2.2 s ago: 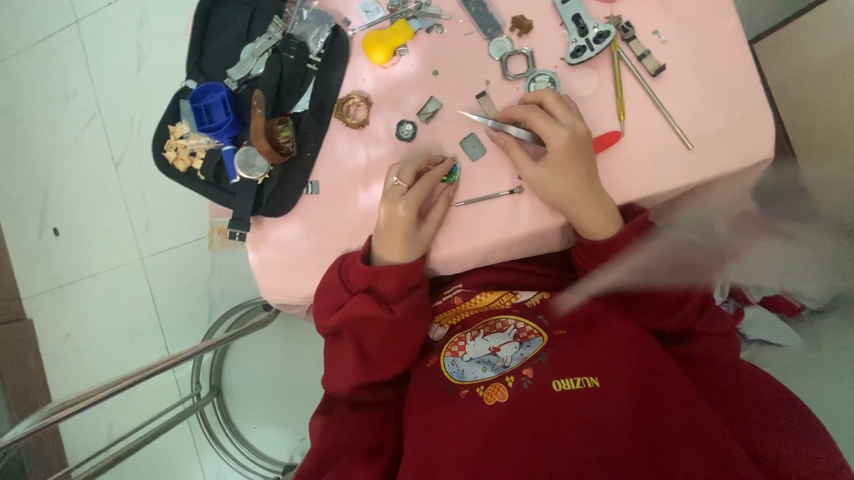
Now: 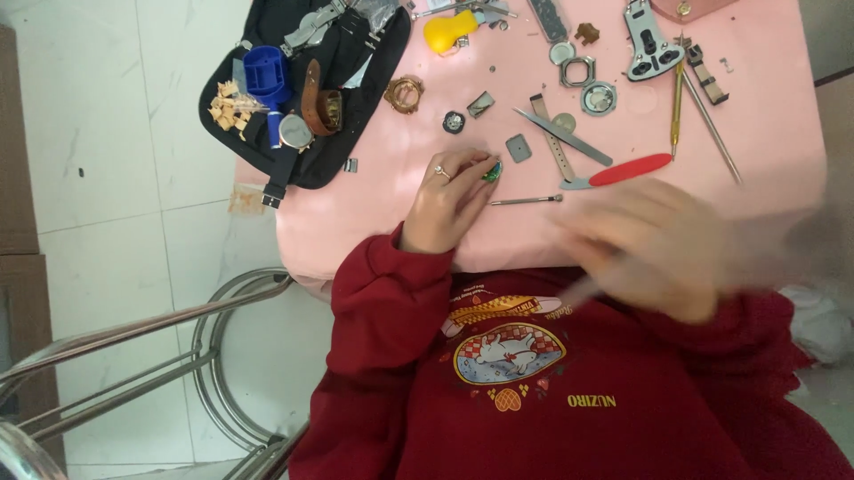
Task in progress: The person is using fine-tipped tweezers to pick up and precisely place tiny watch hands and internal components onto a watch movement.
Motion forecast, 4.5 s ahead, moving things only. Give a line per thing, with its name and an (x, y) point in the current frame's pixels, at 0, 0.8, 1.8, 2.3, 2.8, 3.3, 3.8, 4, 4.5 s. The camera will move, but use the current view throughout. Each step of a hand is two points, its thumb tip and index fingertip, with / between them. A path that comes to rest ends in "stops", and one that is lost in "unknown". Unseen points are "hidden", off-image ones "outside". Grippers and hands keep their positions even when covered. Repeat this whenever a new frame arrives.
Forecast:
small silver precision screwdriver: (526, 201) (526, 201) (526, 212) (525, 215) (527, 172) (533, 165) (546, 159) (542, 170) (517, 174)
right hand: (586, 254)/(575, 280) (518, 206)/(516, 201) (532, 215)/(516, 205) (523, 220)/(513, 213) (506, 176)/(508, 166) (514, 160)/(514, 143) (536, 146)/(565, 122) (527, 151)/(539, 146) (514, 161)/(516, 145)

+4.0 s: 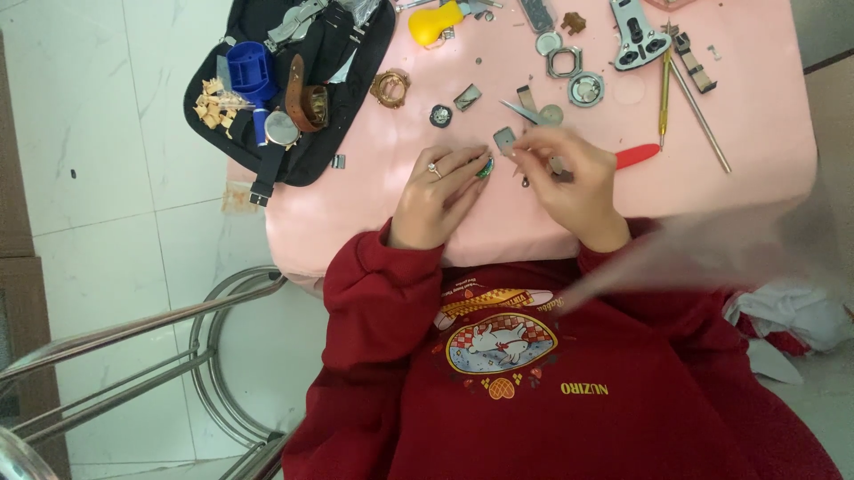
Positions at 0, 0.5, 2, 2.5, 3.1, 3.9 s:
small silver precision screwdriver: (528, 163) (503, 168) (516, 160) stops
right hand: (513, 144)/(524, 139) (500, 154)/(502, 138) (506, 157)/(502, 155) (504, 158)/(503, 154) (505, 158)/(503, 155) (496, 156)/(501, 154)

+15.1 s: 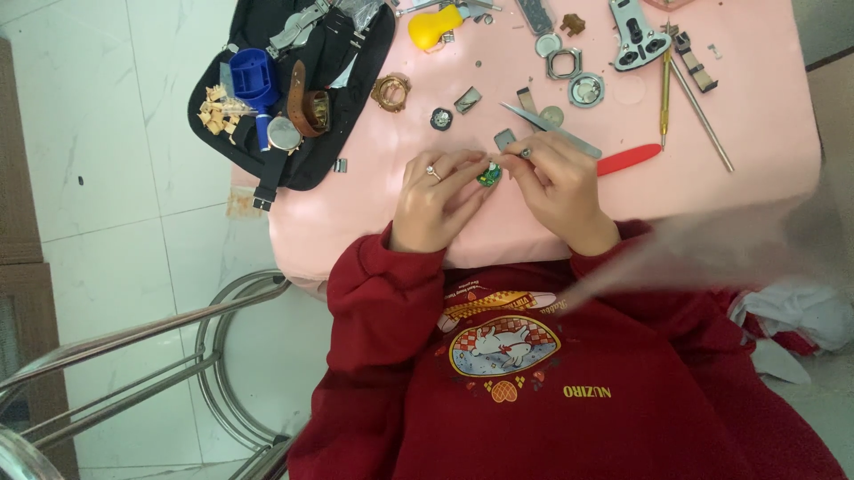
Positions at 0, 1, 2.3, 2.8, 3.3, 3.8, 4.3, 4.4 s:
right hand: (501, 150)/(508, 161) (498, 152)/(508, 157) (496, 164)/(497, 163) (493, 166)/(492, 162) stops

